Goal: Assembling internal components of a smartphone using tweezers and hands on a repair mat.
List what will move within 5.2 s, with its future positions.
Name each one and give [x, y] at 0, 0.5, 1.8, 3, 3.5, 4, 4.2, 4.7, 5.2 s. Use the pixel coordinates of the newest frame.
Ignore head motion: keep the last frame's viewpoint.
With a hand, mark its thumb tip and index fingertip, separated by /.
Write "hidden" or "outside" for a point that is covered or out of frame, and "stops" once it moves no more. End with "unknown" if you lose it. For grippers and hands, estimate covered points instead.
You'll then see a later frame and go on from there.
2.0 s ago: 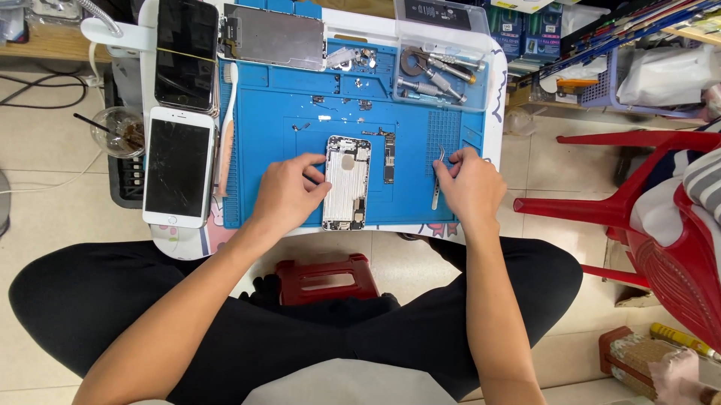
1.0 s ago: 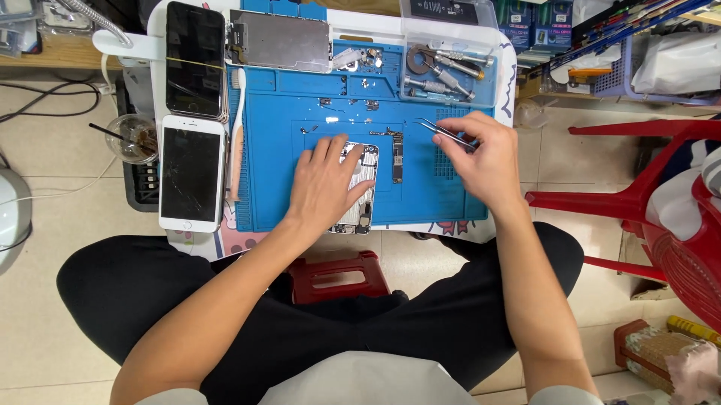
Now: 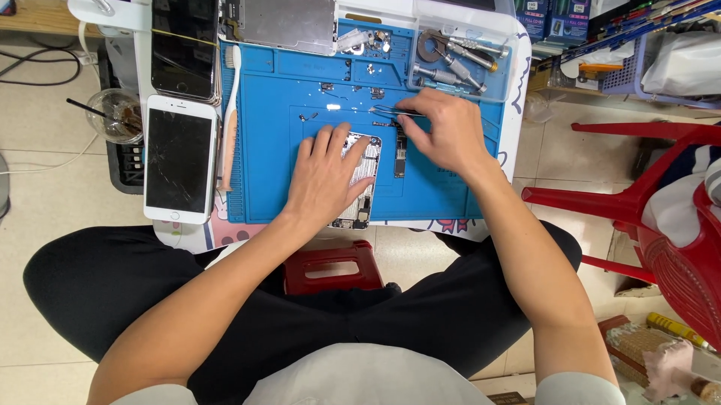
curved metal tweezers: [406, 113] [406, 116] [403, 140] [386, 140] [400, 151] stops
left hand: [372, 178]/[364, 140] [369, 179]/[357, 137] [367, 179]/[364, 142] [367, 179]/[356, 139] [365, 178]/[360, 145] [368, 177]/[363, 150] [368, 178]/[363, 152] [367, 177]/[362, 155] [364, 177]/[361, 147]
right hand: [404, 113]/[398, 106] [407, 117]/[402, 113] [400, 141]/[398, 138] [400, 143]/[395, 143] [399, 152]/[395, 150] stops

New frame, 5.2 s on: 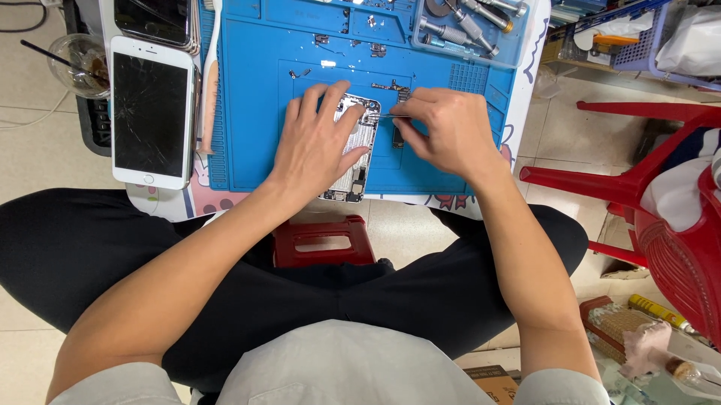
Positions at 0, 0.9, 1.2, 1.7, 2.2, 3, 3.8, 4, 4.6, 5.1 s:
curved metal tweezers: [399, 116] [414, 101] [409, 104] [391, 116] [415, 106] [406, 108] [402, 121] [398, 121] [393, 118] [393, 118]
left hand: [361, 146]/[359, 113] [361, 101]/[363, 102] [363, 96]/[368, 93] [355, 91]/[363, 89] [352, 83]/[359, 81] [354, 91]/[364, 90] [350, 152]/[358, 99] [351, 152]/[354, 106] [353, 152]/[357, 108] [359, 153]/[362, 100]
right hand: [399, 116]/[395, 117] [403, 103]/[398, 98] [394, 104]/[389, 98] [393, 113]/[393, 117] [411, 101]/[407, 100] [406, 105]/[396, 102] [403, 122]/[398, 119] [400, 122]/[392, 119] [396, 118]/[388, 117] [394, 114]/[388, 121]

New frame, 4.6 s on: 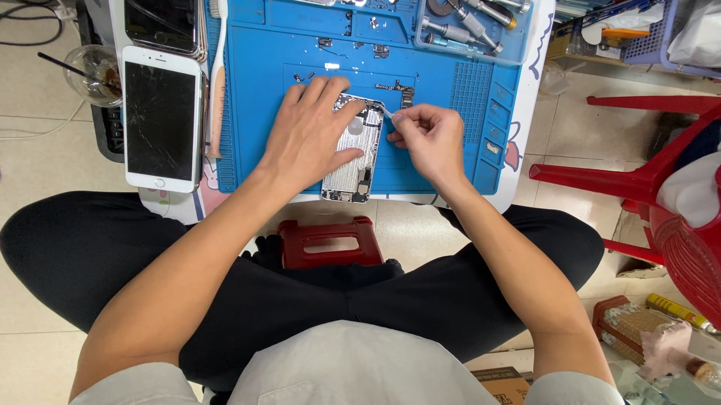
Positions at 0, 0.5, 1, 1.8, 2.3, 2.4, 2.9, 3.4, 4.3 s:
right hand: [398, 118]/[389, 117] [396, 114]/[390, 121] [398, 119]/[395, 119] [395, 121]/[392, 117] [394, 121]/[392, 119] [394, 120]/[393, 118] [392, 120]/[391, 114] [393, 119]/[391, 111] [384, 118]/[379, 107]

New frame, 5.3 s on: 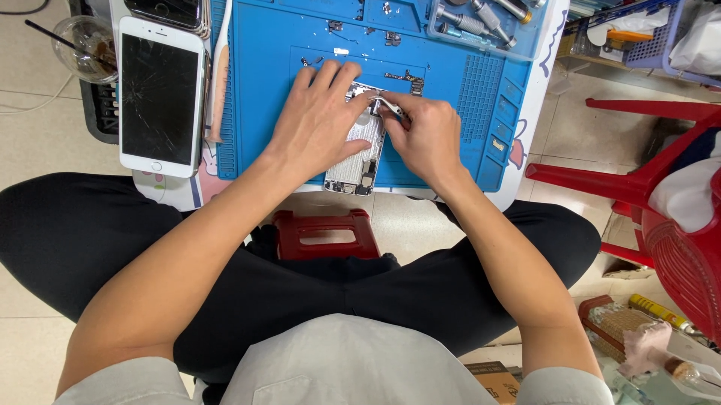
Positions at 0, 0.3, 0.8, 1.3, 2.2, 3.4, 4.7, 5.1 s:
curved metal tweezers: [398, 111] [416, 88] [406, 87] [406, 87] [406, 85] [471, 37] [419, 79] [431, 96]
left hand: [369, 143]/[363, 93] [369, 143]/[371, 90] [368, 143]/[368, 91] [367, 143]/[365, 89] [366, 143]/[366, 91] [378, 201]/[377, 164] [388, 186]/[390, 159] [360, 89]/[358, 78]
right hand: [389, 111]/[379, 95] [396, 86]/[392, 85] [384, 90]/[385, 92] [384, 88]/[384, 93] [386, 87]/[386, 98] [458, 44]/[461, 28] [402, 72]/[404, 72] [407, 88]/[410, 87]

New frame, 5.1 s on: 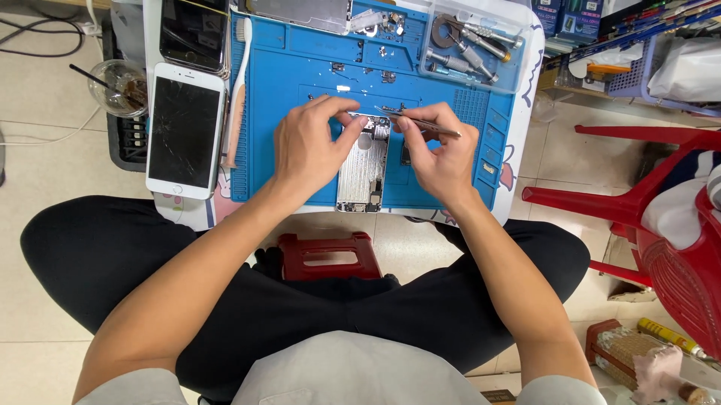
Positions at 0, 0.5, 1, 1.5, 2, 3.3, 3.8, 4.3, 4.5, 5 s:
curved metal tweezers: [422, 124] [420, 135] [435, 134] [452, 159] [451, 157] [454, 134] [454, 134] [457, 124] [458, 118] [453, 122]
left hand: [359, 119]/[358, 110] [372, 125]/[375, 118] [367, 118]/[372, 112] [386, 133]/[390, 130] [387, 136]/[391, 136] [390, 146]/[396, 151] [390, 146]/[395, 151] [368, 116]/[368, 123] [362, 115]/[365, 122] [348, 123]/[337, 128]
right hand: [401, 117]/[403, 116] [402, 128]/[403, 124] [413, 125]/[413, 122] [427, 150]/[430, 149] [428, 148]/[432, 149] [434, 130]/[429, 136] [433, 130]/[429, 136] [439, 118]/[435, 124] [443, 112]/[438, 120] [437, 120]/[434, 126]

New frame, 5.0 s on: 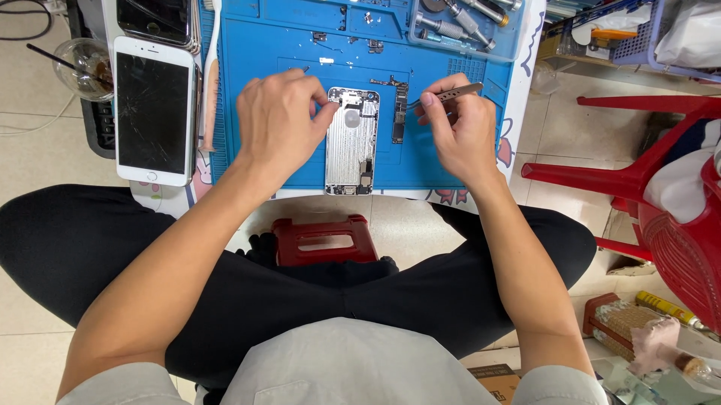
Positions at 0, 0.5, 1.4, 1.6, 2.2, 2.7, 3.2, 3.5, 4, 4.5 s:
open silver phone housing: [351, 142] [350, 141] [338, 122] [339, 120] [342, 120] [345, 120] [340, 125] [348, 146] [352, 145] [346, 135]
curved metal tweezers: [446, 96] [441, 137] [430, 129] [434, 123] [432, 125] [425, 131] [431, 127] [479, 108] [506, 105] [479, 113]
left hand: [333, 101]/[322, 106] [327, 144]/[317, 146] [329, 108]/[318, 94] [329, 104]/[322, 98] [329, 103]/[323, 99] [332, 105]/[325, 97] [324, 92]/[325, 90] [329, 115]/[320, 152] [332, 115]/[321, 156] [322, 110]/[324, 113]
right hand: [428, 93]/[426, 100] [430, 128]/[414, 128] [420, 120]/[405, 109] [429, 116]/[411, 99] [419, 118]/[406, 106] [412, 121]/[400, 110] [418, 118]/[406, 107] [471, 101]/[460, 83] [502, 94]/[488, 74] [463, 101]/[458, 97]

